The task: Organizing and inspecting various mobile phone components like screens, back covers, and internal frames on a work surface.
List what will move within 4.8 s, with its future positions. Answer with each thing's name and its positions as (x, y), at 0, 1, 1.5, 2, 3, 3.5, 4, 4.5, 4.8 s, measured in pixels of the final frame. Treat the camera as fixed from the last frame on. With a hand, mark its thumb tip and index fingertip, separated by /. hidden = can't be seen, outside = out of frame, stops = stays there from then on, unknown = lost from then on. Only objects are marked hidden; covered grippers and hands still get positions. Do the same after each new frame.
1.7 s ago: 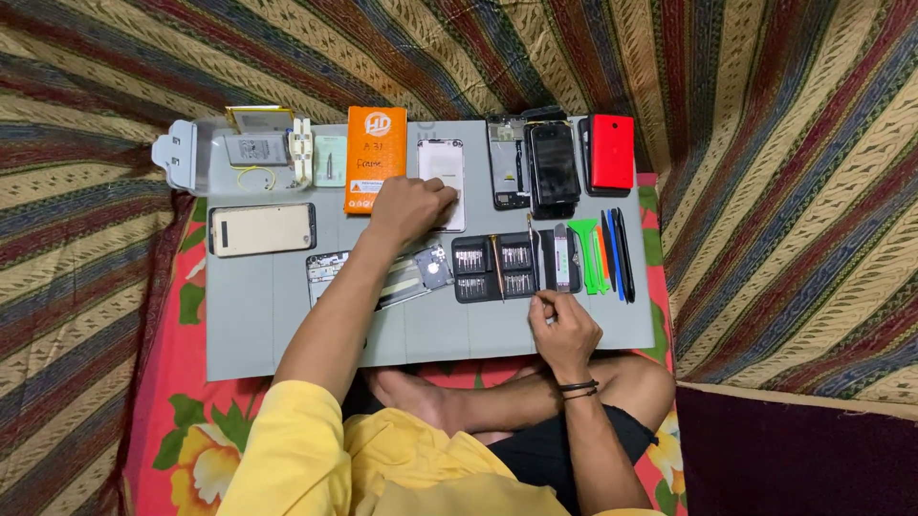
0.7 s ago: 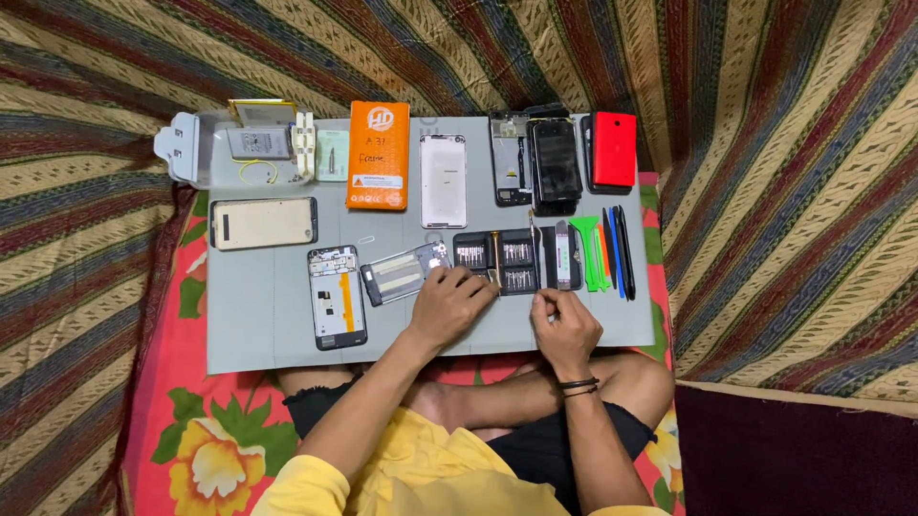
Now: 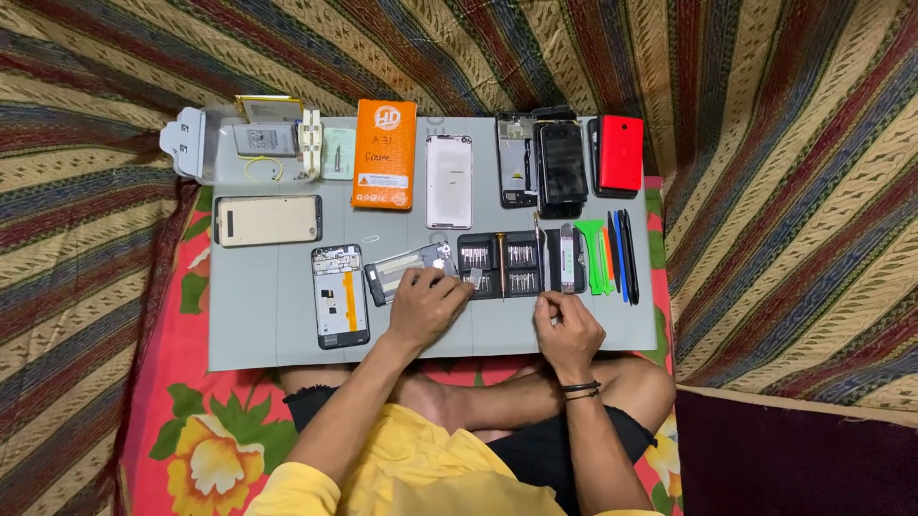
white phone back cover: (449, 182) (453, 203) (467, 233) (464, 276) (474, 277) (478, 277) (474, 282) (475, 278) (476, 268)
small toothpick: (455, 182) (455, 182) (455, 182) (459, 270) (461, 296) (467, 293) hidden hidden hidden
left hand: (472, 285)/(469, 285) (444, 240)/(448, 239) (466, 282)/(465, 280) (460, 262)/(461, 258) (480, 281)/(475, 271) (476, 282)/(477, 266) (472, 279)/(481, 265) (426, 274)/(423, 254) (392, 283)/(384, 267)
right hand: (544, 297)/(544, 299) (545, 287)/(544, 286) (483, 267)/(485, 250) (482, 311)/(485, 289) (496, 317)/(497, 292) (497, 319)/(500, 294) (492, 320)/(495, 296) (497, 315)/(497, 292) (497, 302)/(498, 279)

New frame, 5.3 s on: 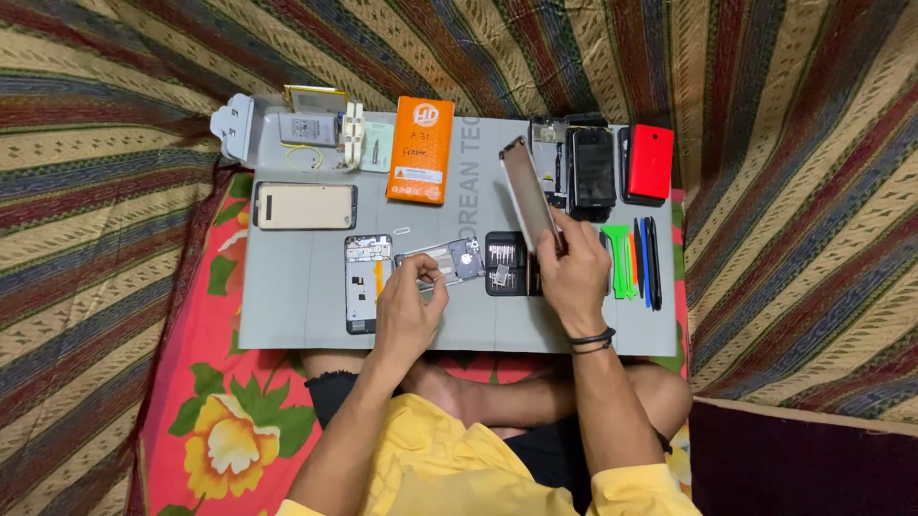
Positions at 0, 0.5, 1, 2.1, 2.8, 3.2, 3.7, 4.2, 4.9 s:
white phone back cover: (529, 198) (526, 248) (522, 263) (522, 270) (525, 288) (517, 302) (518, 308) stops
small toothpick: hidden (483, 295) (515, 314) (523, 318) (540, 336) (550, 323) (552, 302) (548, 302) (545, 305)
left hand: (439, 282)/(434, 268) (489, 300)/(481, 286) (521, 316)/(515, 308) (523, 318)/(515, 300) (501, 266)/(480, 225) (504, 290)/(478, 236) (507, 300)/(476, 238) stops
right hand: (548, 234)/(549, 213) (533, 299)/(525, 288) (530, 318)/(526, 308) (533, 318)/(528, 318) (550, 334)/(545, 333) (565, 317)/(559, 317) (566, 304)/(568, 300) (561, 309)/(563, 303) (557, 311)/(557, 306)

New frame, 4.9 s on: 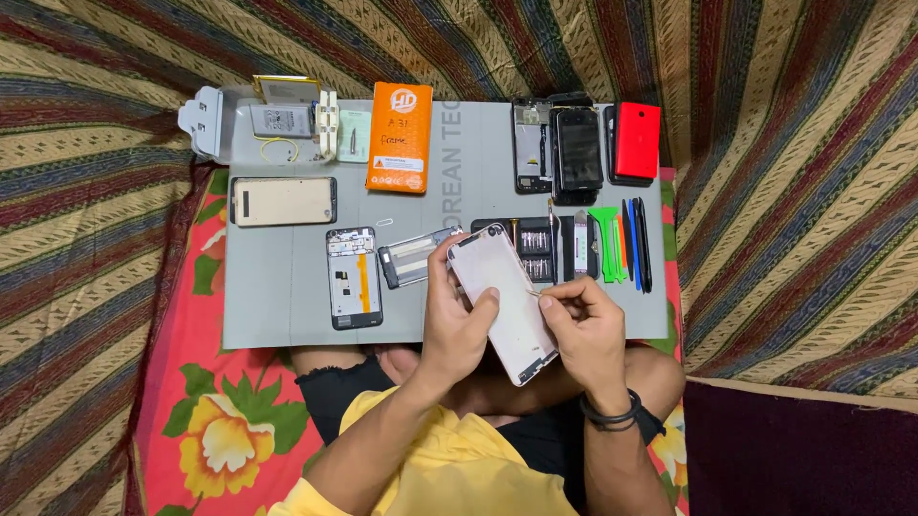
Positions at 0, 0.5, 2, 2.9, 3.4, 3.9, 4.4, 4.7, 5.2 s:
white phone back cover: (503, 304) (501, 306) (503, 320) (509, 328) (506, 328) (456, 333) (416, 338) (433, 332) (447, 300)
small toothpick: (535, 294) (541, 299) (545, 311) (541, 296) (535, 314) (510, 293) (484, 303) (478, 311) (502, 312)
left hand: (492, 296)/(460, 231) (485, 288)/(475, 241) (491, 297)/(494, 259) (498, 304)/(505, 265) (496, 305)/(504, 265) (443, 316)/(444, 283) (404, 327)/(396, 303) (420, 321)/(414, 301) (429, 286)/(422, 269)
right hand: (546, 300)/(546, 296) (551, 300)/(551, 303) (555, 314)/(557, 313) (551, 294)/(550, 294) (543, 312)/(540, 310) (514, 291)/(514, 291) (492, 303)/(491, 303) (488, 309)/(487, 307) (511, 307)/(510, 305)

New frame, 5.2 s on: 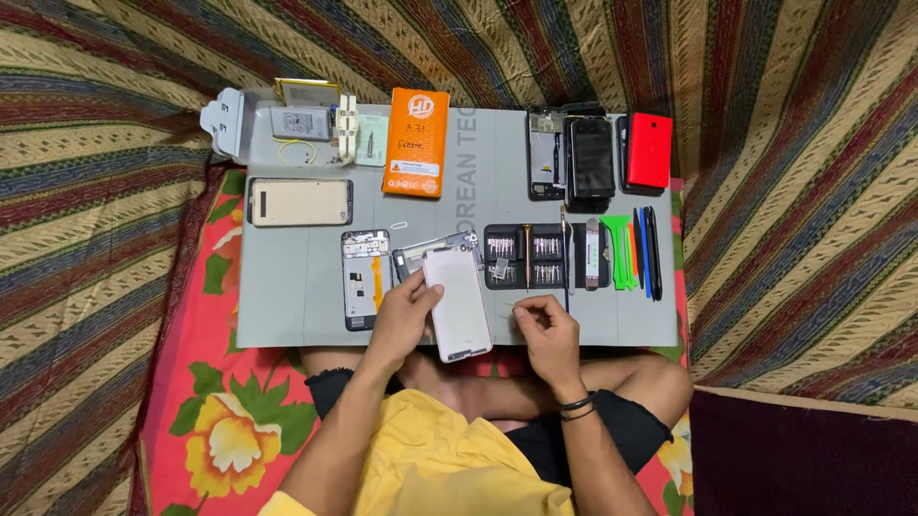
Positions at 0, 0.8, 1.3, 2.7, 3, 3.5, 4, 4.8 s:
white phone back cover: (456, 304) (496, 177) stops
beige phone back cover: (300, 202) (300, 202) (300, 202) (300, 202) (300, 202) (308, 205) (322, 216) (475, 282)
small toothpick: (511, 317) (528, 302) (525, 304) (512, 308) (510, 306) (512, 307) (510, 306) (500, 308)
left hand: (439, 289)/(432, 273) (478, 164)/(466, 150) (478, 155)/(466, 141) (387, 198)/(395, 180) (314, 243)/(314, 192) (303, 230)/(307, 180) (345, 255)/(301, 199) (482, 290)/(472, 268)

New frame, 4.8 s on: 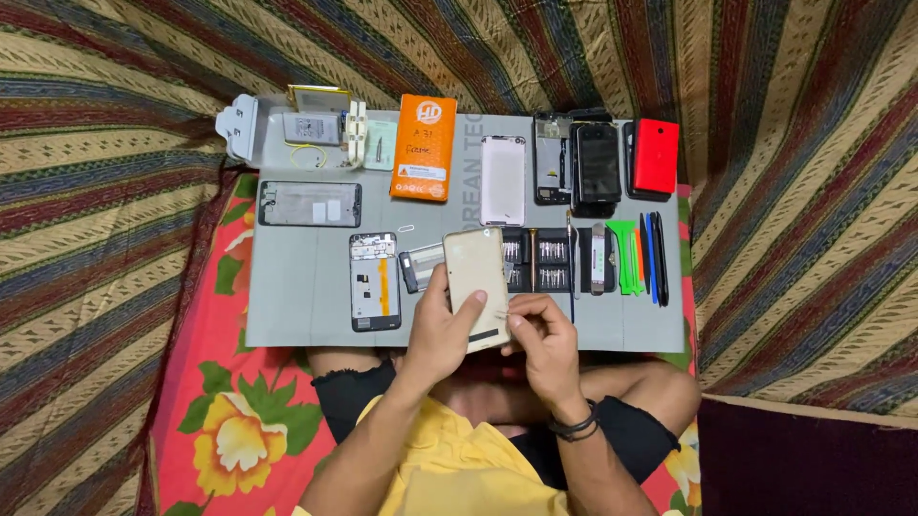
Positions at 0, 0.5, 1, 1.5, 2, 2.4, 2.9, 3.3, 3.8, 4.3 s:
beige phone back cover: (478, 288) (492, 287) (493, 285) (459, 281) (441, 284) (438, 293) (458, 300) (467, 268) (469, 255) (452, 255)
left hand: (485, 296)/(475, 274) (491, 295)/(486, 253) (482, 280)/(488, 244) (437, 264)/(469, 258) (415, 268)/(448, 260) (416, 279)/(444, 270) (445, 297)/(454, 293) (454, 275)/(465, 265) (454, 270)/(469, 256) (439, 269)/(446, 250)
right hand: (516, 313)/(512, 314) (520, 308)/(515, 308) (519, 310)/(514, 310) (563, 237)/(567, 235) (564, 245)/(568, 240) (524, 304)/(526, 299) (481, 326)/(481, 332) (485, 304)/(487, 309) (487, 298)/(492, 301) (533, 286)/(538, 284)

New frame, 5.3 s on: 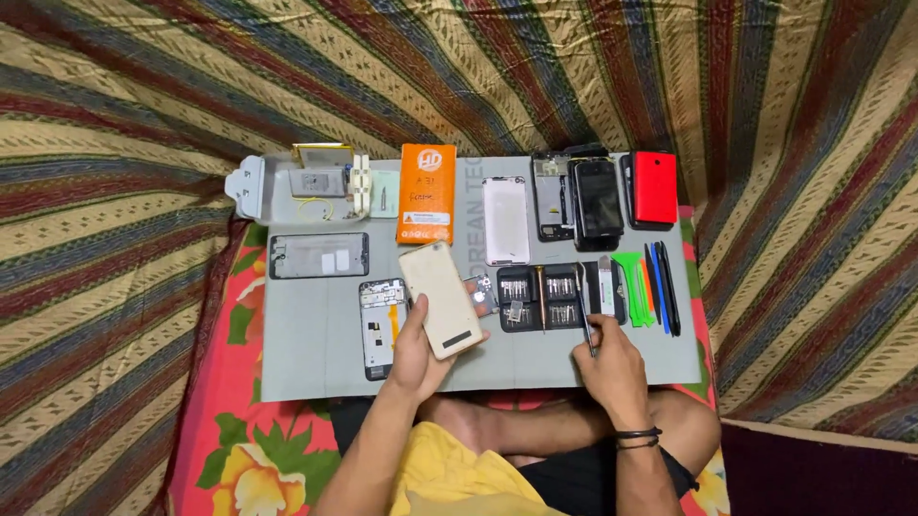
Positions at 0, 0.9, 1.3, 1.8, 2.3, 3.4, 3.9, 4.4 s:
beige phone back cover: (440, 300) (480, 319) (484, 318) (485, 323) (489, 322) stops
thin blue paintbrush: (585, 308) (576, 314) (546, 309) (529, 314) (527, 312) (529, 317) (544, 304) (545, 298)
left hand: (420, 294)/(450, 277) (440, 288)/(505, 302) (444, 291)/(506, 306) (445, 293)/(506, 308) (447, 292)/(508, 303) (442, 295)/(509, 299) stops
right hand: (585, 344)/(592, 325) (569, 301)/(547, 292) (536, 294)/(518, 295) (529, 301)/(505, 299) (522, 299)/(501, 295) (526, 307)/(503, 298) (547, 291)/(516, 293) (542, 292)/(513, 298)

